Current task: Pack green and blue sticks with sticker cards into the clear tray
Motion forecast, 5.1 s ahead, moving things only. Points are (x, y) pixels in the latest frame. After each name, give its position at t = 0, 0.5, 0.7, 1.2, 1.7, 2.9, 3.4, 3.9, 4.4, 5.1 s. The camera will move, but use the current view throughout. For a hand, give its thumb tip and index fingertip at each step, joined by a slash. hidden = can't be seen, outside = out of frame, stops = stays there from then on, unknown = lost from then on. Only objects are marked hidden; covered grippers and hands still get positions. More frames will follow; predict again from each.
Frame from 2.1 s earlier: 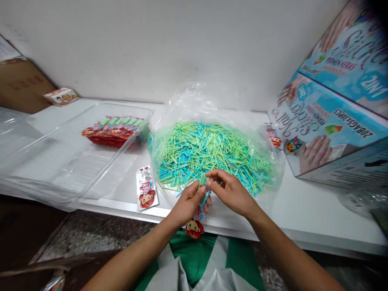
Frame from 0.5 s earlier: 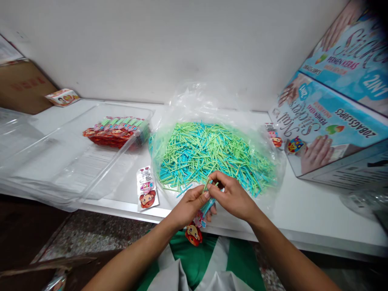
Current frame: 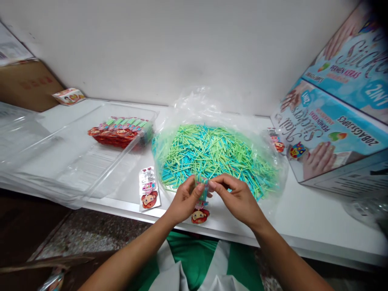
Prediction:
cartoon-printed packet with green and blue sticks: (201, 202) (200, 184) (195, 184) (159, 154) (110, 123) (104, 127) (104, 127) (104, 127) hidden hidden
cartoon-printed clear packet: (149, 189) (149, 189) (149, 189) (149, 189) (149, 189) (149, 189) (141, 192) (184, 215) (195, 219) (192, 219)
left hand: (205, 185)/(208, 184) (201, 190)/(200, 180) (196, 187)/(191, 185) (156, 156)/(152, 145) (115, 117)/(103, 113) (145, 178)/(138, 180) (139, 178)/(136, 180) (176, 193)/(173, 195) (203, 194)/(201, 197) (199, 192)/(199, 196)
right hand: (212, 183)/(210, 192) (215, 171)/(214, 176) (208, 172)/(207, 166) (198, 167)/(198, 158) (202, 171)/(200, 169) (207, 188)/(203, 189) (213, 193)/(209, 194) (190, 205)/(188, 197) (232, 190)/(227, 185) (229, 174)/(231, 175)

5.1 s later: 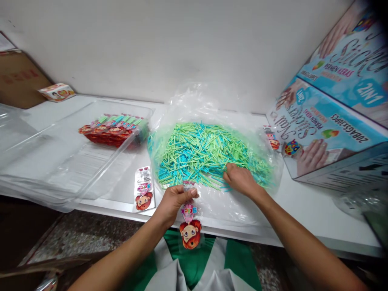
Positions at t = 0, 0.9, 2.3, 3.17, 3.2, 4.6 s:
cartoon-printed clear packet: (190, 218) (185, 211) (188, 210) (193, 196) (193, 196) (192, 222)
small bunch of green and blue sticks: (223, 171) (218, 180) (215, 186) (206, 192) (206, 192) (201, 182)
left hand: (196, 191)/(196, 195) (190, 185)/(191, 189) (199, 192)/(198, 192) (203, 195)/(202, 199) (203, 196)/(202, 199) (205, 187)/(205, 196)
right hand: (226, 172)/(228, 173) (217, 180)/(213, 182) (212, 188)/(210, 191) (211, 198)/(204, 189) (211, 198)/(204, 189) (208, 177)/(203, 178)

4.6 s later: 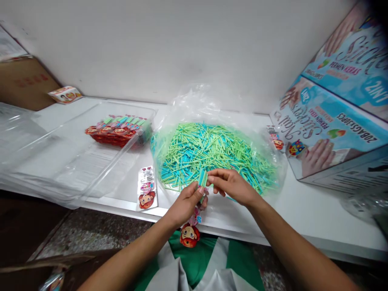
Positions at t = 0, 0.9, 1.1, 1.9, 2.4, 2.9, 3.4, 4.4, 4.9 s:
cartoon-printed clear packet: (193, 220) (195, 219) (195, 218) (196, 216) (198, 218) (198, 219) (197, 219) (193, 188) (125, 138)
small bunch of green and blue sticks: (202, 181) (204, 184) (204, 184) (205, 185) (208, 186) (208, 188) (207, 189) (194, 183) (128, 127)
left hand: (206, 186)/(207, 195) (208, 189)/(208, 195) (207, 188)/(207, 194) (208, 187)/(208, 194) (212, 190)/(212, 196) (213, 190)/(213, 196) (211, 190)/(213, 195) (196, 188)/(195, 167) (131, 136)/(125, 127)
right hand: (210, 176)/(205, 177) (208, 179)/(208, 180) (209, 179)/(208, 181) (212, 180)/(212, 183) (211, 178)/(210, 181) (210, 180)/(208, 183) (213, 183)/(208, 183) (207, 175)/(205, 180) (211, 158)/(208, 160)

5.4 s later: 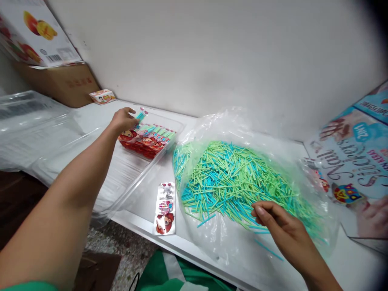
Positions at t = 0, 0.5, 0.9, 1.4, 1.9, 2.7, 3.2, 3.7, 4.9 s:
cartoon-printed clear packet: (135, 126) (137, 135) (135, 136) (135, 136) (135, 136) hidden hidden hidden hidden
cartoon-printed clear packet: (166, 209) (166, 209) (166, 209) (163, 207) (164, 208) (163, 211) (169, 216) (176, 221) (187, 225)
small bunch of green and blue sticks: (139, 120) (144, 129) hidden hidden hidden hidden hidden hidden hidden
small bunch of green and blue sticks: hidden hidden hidden hidden hidden hidden hidden (269, 240) (250, 236)
left hand: (139, 122)/(134, 114) (143, 132)/(140, 128) (171, 183)/(167, 181) (164, 193)/(157, 194) (159, 190)/(156, 191) (162, 189)/(157, 188) (168, 192)/(161, 190) (178, 195)/(171, 192) (189, 198)/(181, 195)
right hand: (258, 211)/(253, 208) (253, 209)/(249, 205) (245, 213)/(241, 212) (254, 229)/(252, 229) (259, 218)/(255, 216) (264, 212)/(261, 212) (275, 216)/(269, 216) (273, 245)/(272, 232) (262, 240)/(257, 239)

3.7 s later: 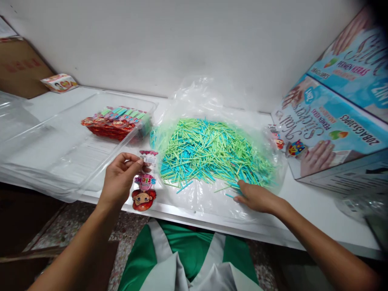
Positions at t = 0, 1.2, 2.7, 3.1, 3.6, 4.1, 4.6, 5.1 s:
cartoon-printed clear packet: (145, 182) (154, 183) (186, 196) (194, 192) (193, 179) (199, 174) (196, 186) (198, 189)
cartoon-printed clear packet: hidden hidden hidden (196, 196) (190, 180) (185, 166) stops
small bunch of green and blue sticks: (235, 192) (220, 191) (228, 185) (228, 177) (222, 168) (224, 165) (222, 169) (216, 171)
left hand: (145, 161)/(139, 161) (154, 161)/(148, 161) (189, 171)/(182, 171) (201, 176)/(194, 173) (200, 165)/(190, 166) (204, 167)/(197, 148) (209, 177)/(207, 181) (213, 180)/(212, 184)
right hand: (237, 194)/(238, 186) (229, 192)/(226, 192) (224, 185)/(222, 182) (223, 180)/(218, 178) (215, 167)/(215, 172) (218, 166)/(222, 175) (219, 173)/(214, 173) (215, 177)/(216, 180)

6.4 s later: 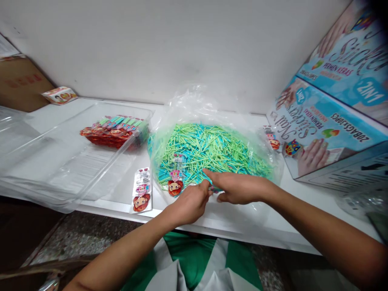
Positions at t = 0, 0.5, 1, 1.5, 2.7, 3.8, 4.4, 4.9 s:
cartoon-printed clear packet: (210, 192) (197, 212) (197, 212) (198, 213) (198, 214) (200, 214) (200, 214) (198, 211)
small bunch of green and blue sticks: (213, 188) (207, 177) (206, 179) stops
left hand: (211, 195)/(210, 196) (212, 185)/(210, 192) stops
right hand: (218, 198)/(201, 175) (207, 166)/(204, 171) (211, 178)/(213, 181) (212, 177)/(210, 177) (210, 176)/(208, 179) (214, 180)/(211, 179) (209, 177)/(208, 179) (211, 177)/(211, 180)

